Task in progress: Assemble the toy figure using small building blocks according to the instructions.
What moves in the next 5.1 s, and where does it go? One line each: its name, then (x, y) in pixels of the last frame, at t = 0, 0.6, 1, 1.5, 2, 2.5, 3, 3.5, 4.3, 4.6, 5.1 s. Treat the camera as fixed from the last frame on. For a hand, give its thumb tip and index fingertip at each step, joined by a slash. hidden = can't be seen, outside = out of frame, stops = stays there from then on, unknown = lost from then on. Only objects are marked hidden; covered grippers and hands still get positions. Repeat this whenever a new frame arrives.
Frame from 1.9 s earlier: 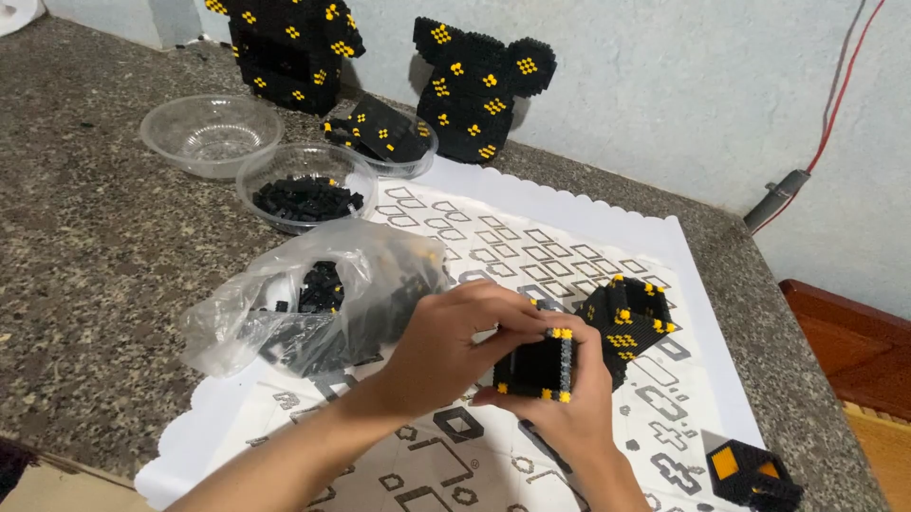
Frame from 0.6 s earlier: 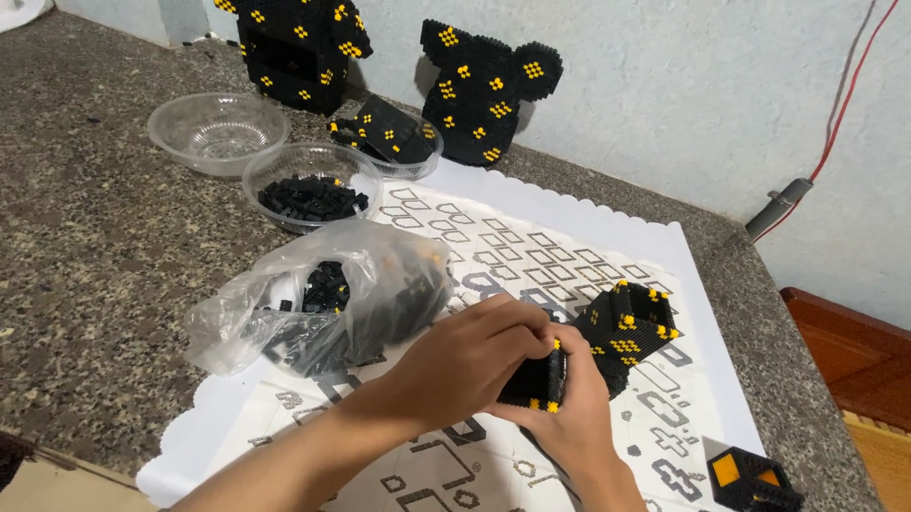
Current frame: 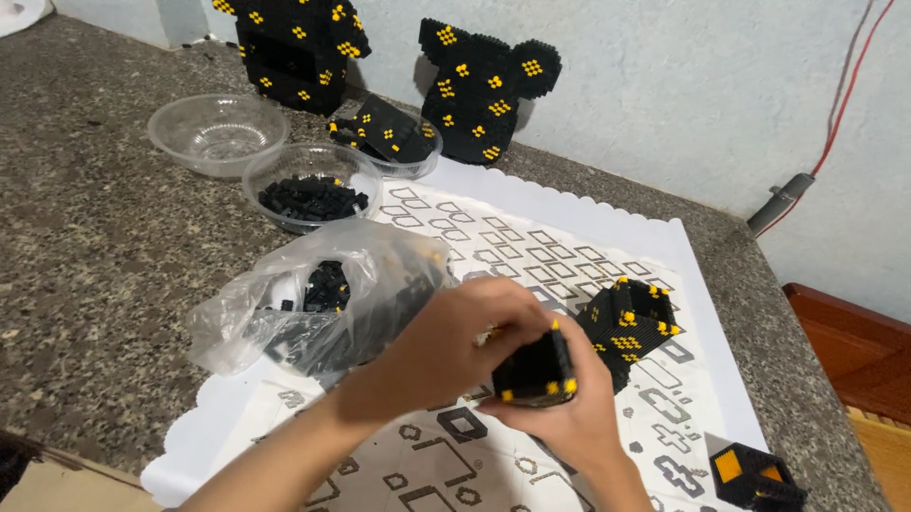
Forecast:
black and yellow block leg: (535, 370) (514, 355) (529, 351) stops
small white hammer: hidden hidden hidden (474, 293) (549, 264) (565, 287) (536, 290) (533, 316) (567, 274) (536, 313) (554, 258)
left hand: (534, 327)/(540, 334) (508, 314)/(519, 307) (510, 313)/(512, 310) (431, 318)/(472, 306) (517, 283)/(562, 251) (544, 304)/(574, 267) (480, 343)/(499, 346) (502, 326)/(525, 330) (514, 326)/(573, 251) (459, 350)/(540, 296) (459, 300)/(549, 239)
right hand: (485, 407)/(536, 314) (546, 360)/(540, 295) (584, 315)/(558, 284) (531, 350)/(568, 297) (521, 356)/(571, 291) (514, 362)/(603, 278) (511, 365)/(564, 273) (517, 362)/(553, 285) stops

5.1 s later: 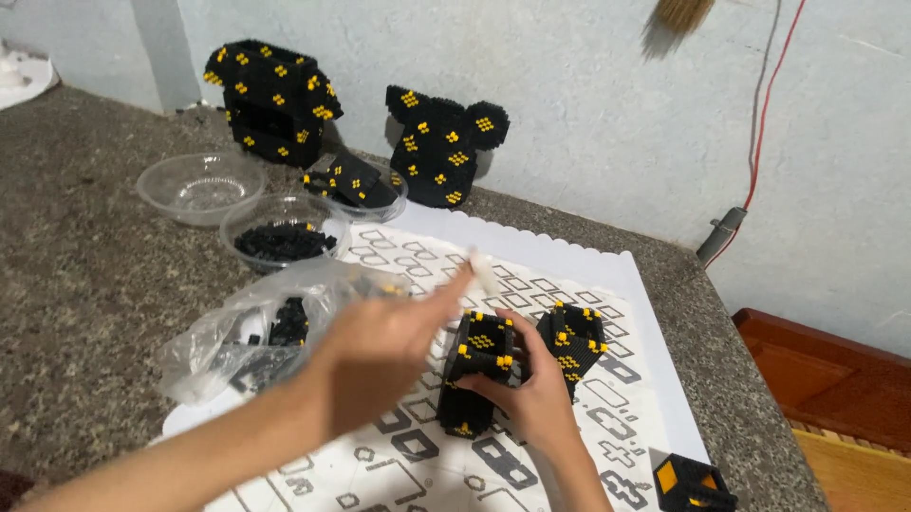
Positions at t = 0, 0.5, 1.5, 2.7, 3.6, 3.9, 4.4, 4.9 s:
small white hammer: (473, 280) (474, 289) (485, 298) (430, 350) (415, 348) hidden hidden hidden
left hand: (395, 318)/(467, 265) (436, 317)/(482, 278) (444, 358)/(475, 297) (385, 396)/(424, 344) (381, 374)/(415, 342) (354, 338)/(367, 344) (355, 409)/(378, 404) (391, 358)/(392, 361)

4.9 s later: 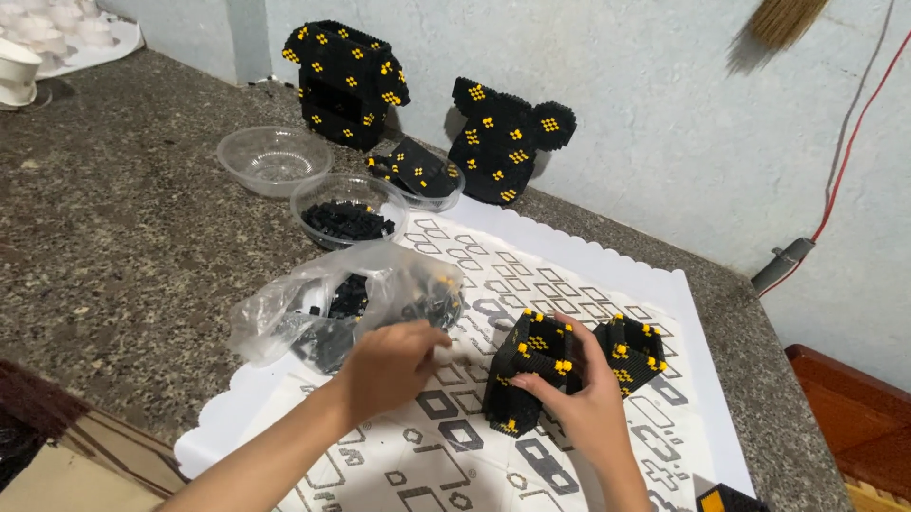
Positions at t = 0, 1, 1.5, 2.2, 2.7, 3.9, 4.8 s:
clear plastic bag of blocks: (352, 306) (394, 291) (387, 299) (381, 301) (377, 301) (381, 300) (385, 297)
left hand: (445, 347)/(444, 350) (406, 277)/(414, 292) (377, 302)/(400, 311) (393, 293)/(391, 302) (381, 297)/(391, 307) (370, 298)/(379, 287) (387, 296)/(409, 300)

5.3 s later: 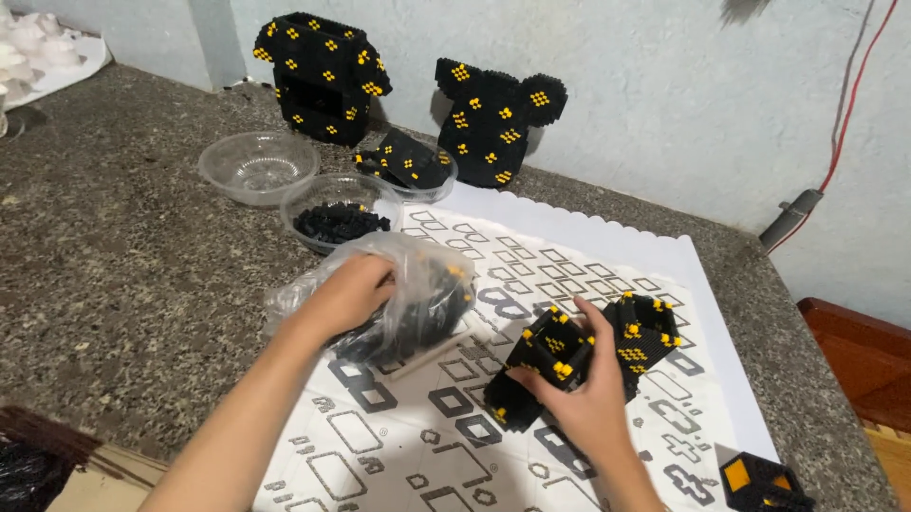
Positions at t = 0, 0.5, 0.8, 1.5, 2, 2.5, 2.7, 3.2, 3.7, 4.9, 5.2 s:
black and yellow block leg: (539, 367) (535, 364) (538, 362) (543, 360) (543, 358) (542, 352) (537, 362) (535, 360) (534, 350) (515, 363) (518, 365)
clear plastic bag of blocks: (387, 299) (400, 297) (410, 302) (406, 287) (412, 283) (416, 274) (396, 271) stops
tiny building block: hidden (399, 298) (487, 285) hidden hidden (414, 240) (495, 263) (522, 313) (530, 308) (525, 319) (530, 323)
left hand: (408, 293)/(413, 290) (399, 310)/(404, 300) (482, 292)/(493, 291) (391, 283)/(400, 295) (408, 279)/(432, 280) (412, 238)/(421, 244) (473, 278)/(491, 264) (517, 312)/(525, 309) (518, 315)/(534, 314) (518, 321)/(524, 312) (520, 323)/(527, 319)
right hand: (517, 371)/(577, 299) (518, 369)/(556, 313) (520, 368)/(556, 310) (525, 360)/(560, 310) (524, 358)/(560, 308) (547, 356)/(559, 292) (533, 381)/(553, 310) (493, 400)/(554, 306) (514, 391)/(552, 309) (494, 407)/(532, 332) (497, 408)/(539, 336)

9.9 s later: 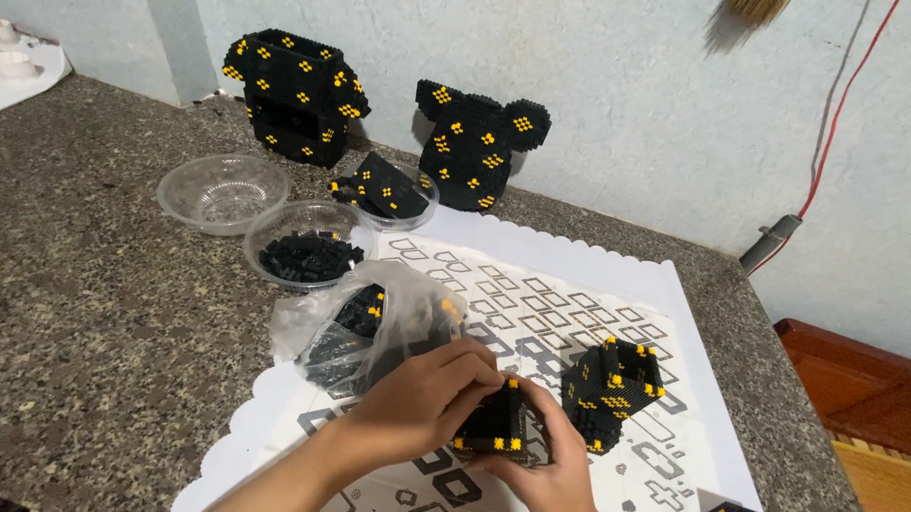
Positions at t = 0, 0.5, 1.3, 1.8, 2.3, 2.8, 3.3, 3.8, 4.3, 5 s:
black and yellow block leg: (490, 420) (492, 420) (492, 414) (493, 419) (496, 419) (497, 421) (496, 422) (497, 410) (503, 398) (499, 400)
tiny building block: (504, 383) (507, 386) (443, 313) (504, 386) (509, 383) (510, 385) (510, 386) (505, 375) stops
left hand: (488, 384)/(496, 385) (499, 391)/(503, 387) (444, 320)/(439, 333) (496, 388)/(498, 383) (496, 380)/(502, 382) (497, 384)/(503, 385) (494, 383)/(503, 387) (489, 375)/(500, 374) stops
right hand: (469, 457)/(509, 379) (470, 460)/(510, 383) (470, 454)/(513, 376) (475, 456)/(520, 380) (474, 457)/(520, 378) (474, 459)/(516, 380) (472, 460)/(516, 379) (477, 447)/(516, 363) (485, 436)/(521, 349) (481, 437)/(520, 352)

